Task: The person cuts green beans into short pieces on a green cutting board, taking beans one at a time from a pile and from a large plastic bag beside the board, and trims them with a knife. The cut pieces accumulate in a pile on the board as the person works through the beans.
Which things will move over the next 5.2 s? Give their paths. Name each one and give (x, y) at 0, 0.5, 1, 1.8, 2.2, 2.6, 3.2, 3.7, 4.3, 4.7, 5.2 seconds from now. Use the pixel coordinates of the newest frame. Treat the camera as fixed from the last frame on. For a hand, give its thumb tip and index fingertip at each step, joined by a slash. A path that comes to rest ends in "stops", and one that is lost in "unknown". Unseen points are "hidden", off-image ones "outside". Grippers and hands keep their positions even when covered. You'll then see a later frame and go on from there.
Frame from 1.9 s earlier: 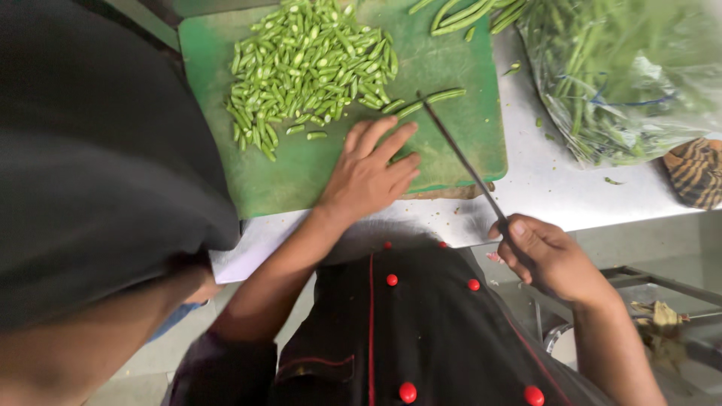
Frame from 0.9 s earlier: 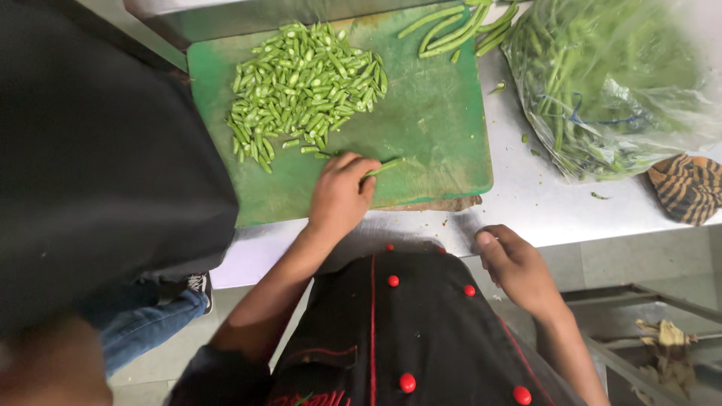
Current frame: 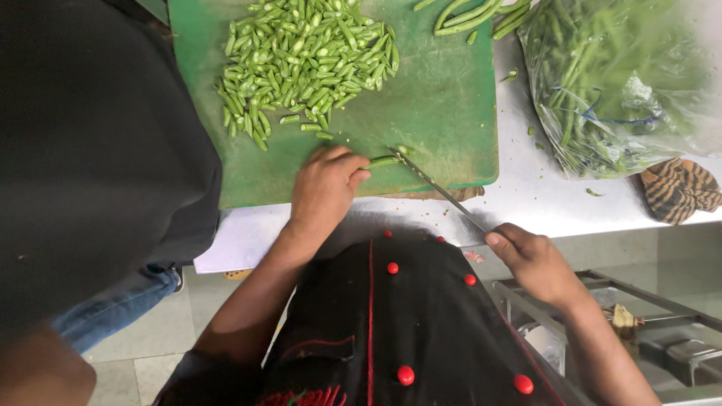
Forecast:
long kitchen knife with black handle: (453, 202) (440, 204) (409, 194) (416, 198) (428, 206) (433, 215) (469, 215) (486, 184) (492, 185) (467, 201) (477, 199)
green beans, small bunch: (378, 161) (375, 164) (377, 167) (378, 167) (378, 167) (380, 163) (390, 154) (384, 40) hidden hidden hidden
pair of curved green beans: (466, 19) (466, 19) (466, 19) (466, 19) (466, 19) (466, 19) (466, 19) (466, 19) (447, 58) (370, 120) (360, 133)
left hand: (366, 175)/(367, 165) (363, 177)/(362, 166) (359, 178)/(364, 170) (357, 174)/(361, 166) (357, 174)/(362, 165) (353, 175)/(358, 166) (341, 166)/(344, 154) (384, 62)/(389, 48) (438, 73)/(425, 61) (366, 134)/(352, 128) (413, 154)/(402, 151)
right hand: (488, 237)/(496, 241) (479, 234)/(487, 235) (453, 224)/(460, 228) (450, 225)/(455, 234) (472, 238)/(474, 247) (470, 235)/(469, 256) (501, 241)/(481, 265) (495, 221)/(478, 230) (498, 227)/(480, 232) (479, 236)/(470, 245) (488, 231)/(474, 240)

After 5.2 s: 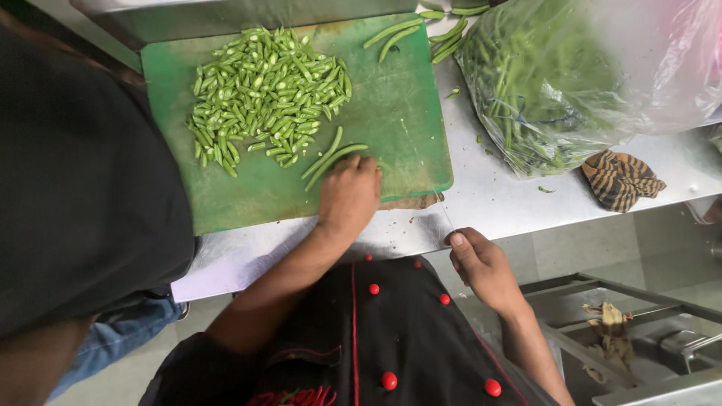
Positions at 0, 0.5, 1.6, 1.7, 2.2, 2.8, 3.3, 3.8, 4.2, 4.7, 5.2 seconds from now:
long kitchen knife with black handle: (444, 209) (468, 208) (409, 200) (397, 203) (416, 208) (415, 214) (388, 200) (418, 208) (388, 206) (394, 213) (412, 217)
pair of curved green beans: (328, 158) (342, 147) (345, 173) (346, 174) (355, 172) (349, 176) (344, 170) (341, 171) (344, 172) (329, 179) (332, 179)
left hand: (380, 172)/(369, 171) (354, 157)/(348, 147) (344, 195)/(335, 174) (343, 193)/(338, 175) (346, 193)/(342, 185) (344, 191)/(340, 183) (335, 187)/(331, 174) (333, 190)/(330, 185) (334, 191)/(332, 184) (314, 199)/(312, 191) (312, 197)/(313, 191)
right hand: (458, 237)/(447, 248) (478, 230)/(466, 238) (435, 239)/(444, 238) (424, 236)/(437, 233) (441, 243)/(456, 244) (440, 247)/(452, 249) (421, 235)/(433, 232) (445, 244)/(456, 240) (425, 236)/(435, 233) (435, 239)/(444, 241) (456, 235)/(460, 254)

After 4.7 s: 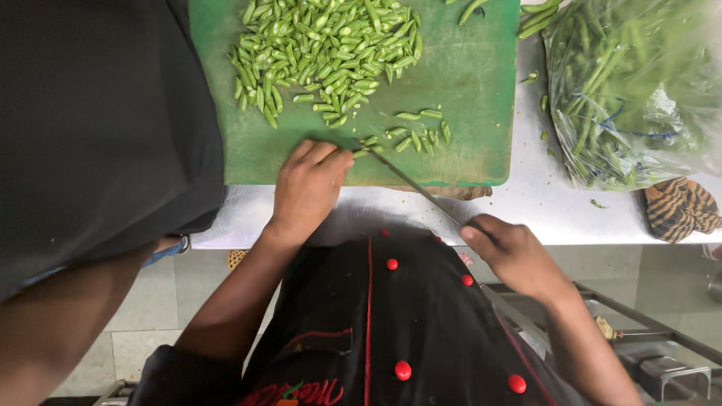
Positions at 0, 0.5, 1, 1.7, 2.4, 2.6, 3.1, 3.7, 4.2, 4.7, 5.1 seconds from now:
long kitchen knife with black handle: (426, 195) (444, 202) (436, 203) (532, 189) (509, 193) (521, 188) (465, 193) (440, 181) (432, 186) (446, 201) (451, 207)
pair of green beans: (469, 9) (469, 9) (469, 9) outside outside (497, 52) (459, 139) (434, 143) (421, 143) (405, 151) (398, 152)
left hand: (349, 166)/(349, 156) (347, 162)/(350, 156) (344, 159)/(345, 154) (452, 7)/(451, 2) outside (460, 68)/(461, 73) (417, 152)/(421, 135) (404, 154)/(407, 150) (398, 157)/(396, 155) (390, 171)/(387, 153) (390, 165)/(387, 158)
right hand: (467, 232)/(472, 235) (489, 231)/(486, 251) (481, 229)/(477, 250) (529, 240)/(499, 241) (513, 239)/(485, 239) (521, 240)/(492, 240) (481, 231)/(473, 243) (462, 225)/(472, 227) (461, 231)/(471, 236) (478, 243)/(478, 248) (487, 246)/(490, 250)

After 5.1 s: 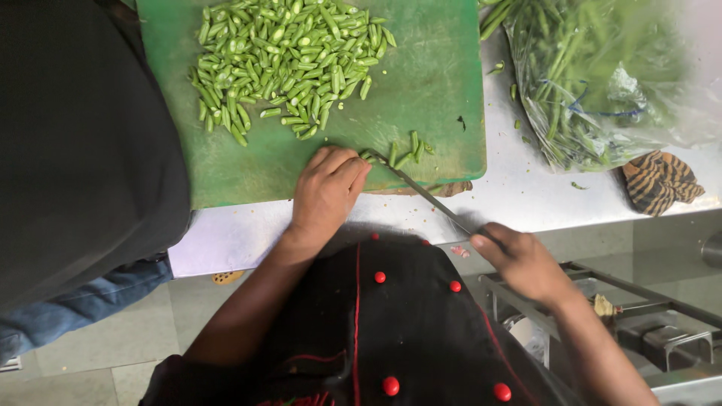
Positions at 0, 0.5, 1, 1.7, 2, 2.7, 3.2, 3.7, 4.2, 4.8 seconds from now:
long kitchen knife with black handle: (435, 203) (416, 193) (474, 195) (406, 147) (443, 107) (531, 178) (550, 141) (553, 141) (521, 142) (460, 186)
pair of green beans: (370, 157) (367, 155) (416, 148) hidden hidden hidden hidden hidden hidden hidden
handful of green beans: (494, 17) (494, 17) (494, 17) (494, 17) (494, 17) outside outside outside (423, 47) (419, 9)
left hand: (367, 169)/(364, 163) (350, 157)/(349, 158) (398, 170)/(402, 152) (270, 117)/(270, 163) (395, 172)/(392, 182) outside outside (474, 6)/outside (412, 65)/(396, 61) (398, 28)/outside
right hand: (475, 239)/(479, 242) (455, 224)/(459, 237) (505, 239)/(478, 252) (422, 212)/(436, 204) (445, 142)/(460, 130) (499, 215)/(502, 215) (509, 199)/(511, 201) (511, 203)/(511, 206) (489, 211)/(494, 213) (455, 224)/(461, 218)

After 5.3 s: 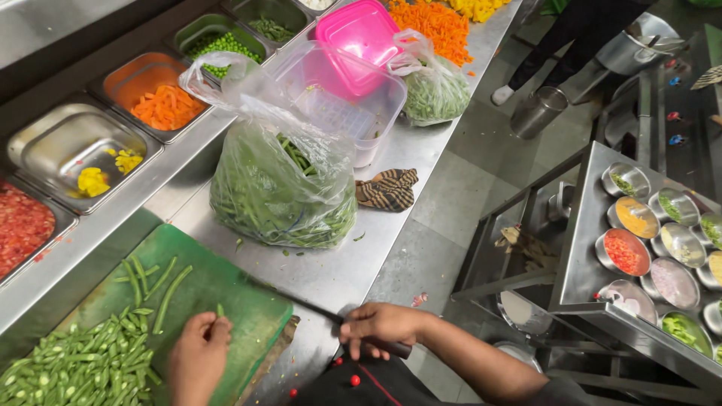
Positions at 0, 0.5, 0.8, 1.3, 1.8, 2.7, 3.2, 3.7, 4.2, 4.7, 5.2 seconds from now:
long kitchen knife with black handle: (322, 312) (287, 329) (301, 318) (291, 338) (307, 334) (329, 323) (298, 337) (315, 334) (349, 326) (301, 341) (331, 341)
single green bean: (220, 312) (222, 349) (229, 344) (244, 335) (242, 328) (242, 345) (240, 342) (249, 340) (246, 343) (245, 345) (230, 369)
left hand: (223, 319)/(216, 317) (220, 358)/(212, 341) (227, 353)/(225, 346) (239, 344)/(236, 339) (235, 347)/(234, 341) (234, 356)/(228, 352) (236, 352)/(236, 349) (237, 352)/(239, 350) (240, 353)/(235, 354) (239, 357)/(237, 363) (227, 376)/(221, 373)
right hand: (343, 327)/(344, 341) (329, 349)/(337, 339) (335, 335)/(340, 328) (333, 349)/(347, 346) (347, 346)/(357, 343) (354, 330)/(361, 325) (338, 345)/(348, 338) (353, 342)/(361, 335) (390, 332)/(392, 344) (329, 345)/(338, 340) (373, 338)/(377, 359)

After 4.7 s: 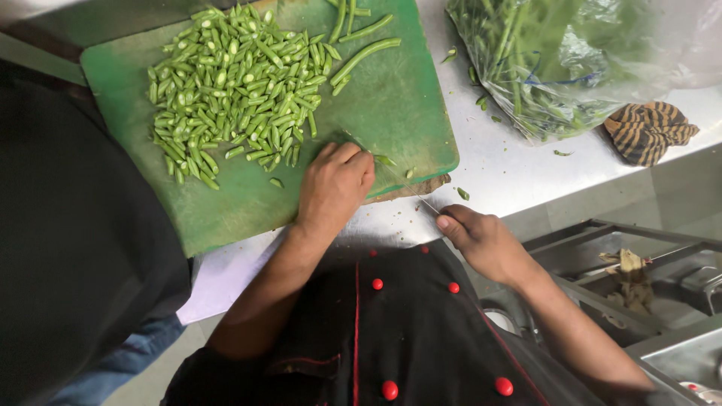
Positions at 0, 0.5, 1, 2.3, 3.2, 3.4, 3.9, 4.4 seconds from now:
long kitchen knife with black handle: (415, 194) (434, 214) (517, 169) (375, 15) (397, 55) (402, 65) (551, 120) (498, 131)
single green bean: (380, 159) (356, 168) hidden hidden hidden hidden hidden hidden
long green bean: (362, 55) (362, 55) (362, 55) (362, 55) (362, 55) (363, 49) (366, 34) (385, 129)
left hand: (368, 164)/(365, 168) (350, 171)/(348, 166) (427, 153)/(426, 139) (287, 209)/(256, 239) (338, 203)/(342, 197) (349, 141)/(350, 134) (363, 27)/(370, 13) (383, 128)/(381, 126)
right hand: (442, 220)/(443, 219) (477, 246)/(459, 260) (529, 218)/(501, 221) (366, 85)/(372, 84) unknown

